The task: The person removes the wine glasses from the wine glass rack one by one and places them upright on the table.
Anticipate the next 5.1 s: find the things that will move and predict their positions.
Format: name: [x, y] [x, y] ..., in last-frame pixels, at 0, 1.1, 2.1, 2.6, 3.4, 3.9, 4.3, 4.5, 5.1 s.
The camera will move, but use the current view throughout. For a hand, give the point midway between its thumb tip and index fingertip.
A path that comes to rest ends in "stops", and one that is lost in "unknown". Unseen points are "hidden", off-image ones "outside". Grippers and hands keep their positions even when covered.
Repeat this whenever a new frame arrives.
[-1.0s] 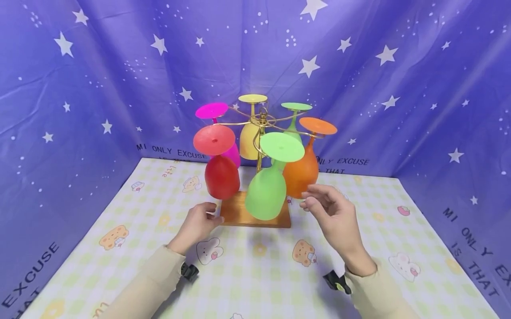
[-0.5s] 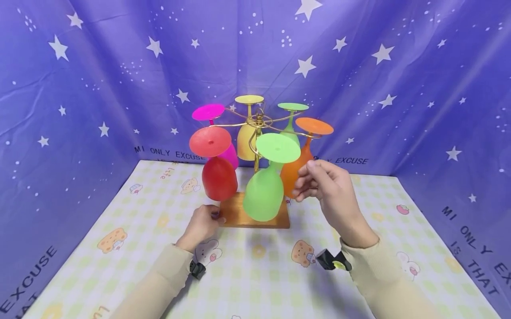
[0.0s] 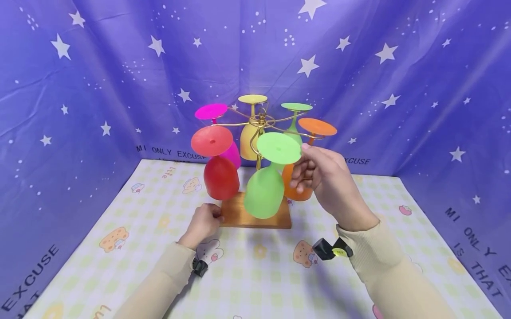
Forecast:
green plastic wine glass: [268, 181] [264, 178] [262, 180] [257, 174] [265, 170] [270, 173] [274, 177] [276, 183] [282, 193]
left hand: [225, 221] [225, 220] [227, 219] [226, 220] [227, 220] [227, 220] [227, 220] [227, 219] [248, 224]
right hand: [305, 156] [296, 150] [289, 147] [282, 142] [296, 140] [306, 144] [312, 150] [316, 157] [328, 172]

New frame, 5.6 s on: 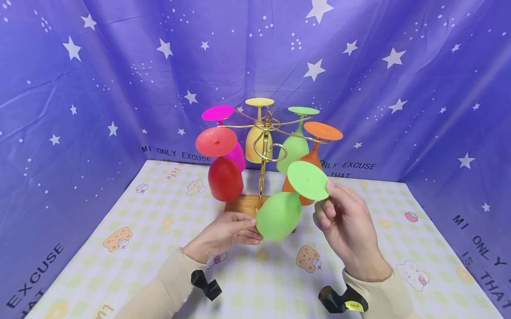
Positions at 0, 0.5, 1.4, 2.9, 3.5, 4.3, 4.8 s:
green plastic wine glass: [287, 206] [279, 206] [274, 203] [243, 218] [216, 216] [195, 205] [186, 190]
left hand: [265, 226] [258, 213] [247, 205] [216, 217] [194, 216] [175, 202] [176, 188]
right hand: [334, 190] [332, 198] [336, 209] [298, 212] [296, 216] stops

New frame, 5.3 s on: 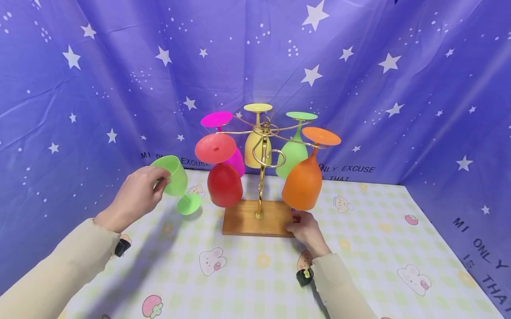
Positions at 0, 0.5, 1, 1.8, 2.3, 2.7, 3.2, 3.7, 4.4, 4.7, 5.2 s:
green plastic wine glass: [176, 183] [175, 174] [175, 170] [169, 169] stops
left hand: [173, 181] [176, 170] [177, 165] [169, 164] [169, 165] [173, 158] [187, 167] [199, 184] [216, 206] [224, 212] [231, 220]

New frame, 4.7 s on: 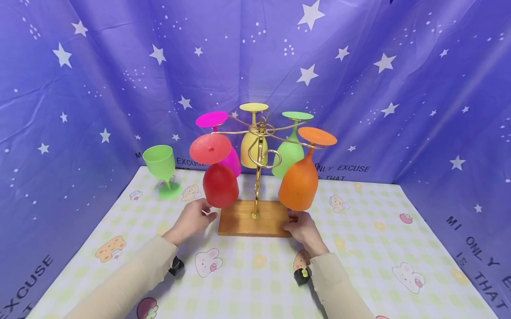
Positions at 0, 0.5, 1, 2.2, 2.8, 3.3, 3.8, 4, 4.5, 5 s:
left hand: [220, 213] [227, 221] [229, 224] stops
right hand: [292, 222] [292, 222] [292, 221] [322, 186] [341, 139] [331, 133] [332, 136] [331, 137] [328, 132] [327, 130]

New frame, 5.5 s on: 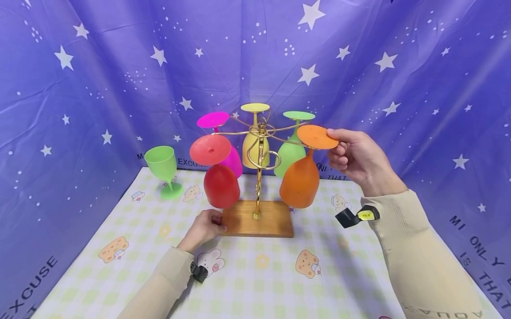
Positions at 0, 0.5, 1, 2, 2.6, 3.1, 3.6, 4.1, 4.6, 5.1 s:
orange plastic wine glass: [303, 173] [295, 173] [296, 168] [294, 163] [300, 164] [307, 168] [307, 175] [307, 181] [301, 193] [290, 201]
right hand: [334, 134] [327, 133] [325, 128] [323, 122] [328, 123] [340, 127] [350, 139] [354, 149] [349, 169] [339, 185]

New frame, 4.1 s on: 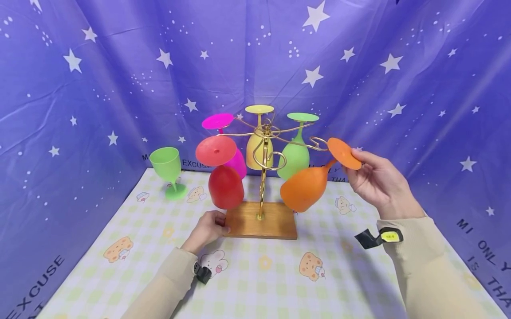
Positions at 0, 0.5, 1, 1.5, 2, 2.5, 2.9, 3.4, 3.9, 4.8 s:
orange plastic wine glass: [311, 183] [305, 195] [294, 202] [292, 206] [293, 205] [290, 206] [288, 205] [283, 206] [281, 206] [277, 205]
left hand: [234, 227] [234, 227] [234, 227] [240, 224] [257, 226] [264, 226] [260, 220] [258, 218] [256, 215] [253, 216]
right hand: [359, 150] [354, 170] [344, 186] [343, 195] [344, 196] [342, 196] [339, 197] [335, 199] [332, 201] [323, 203]

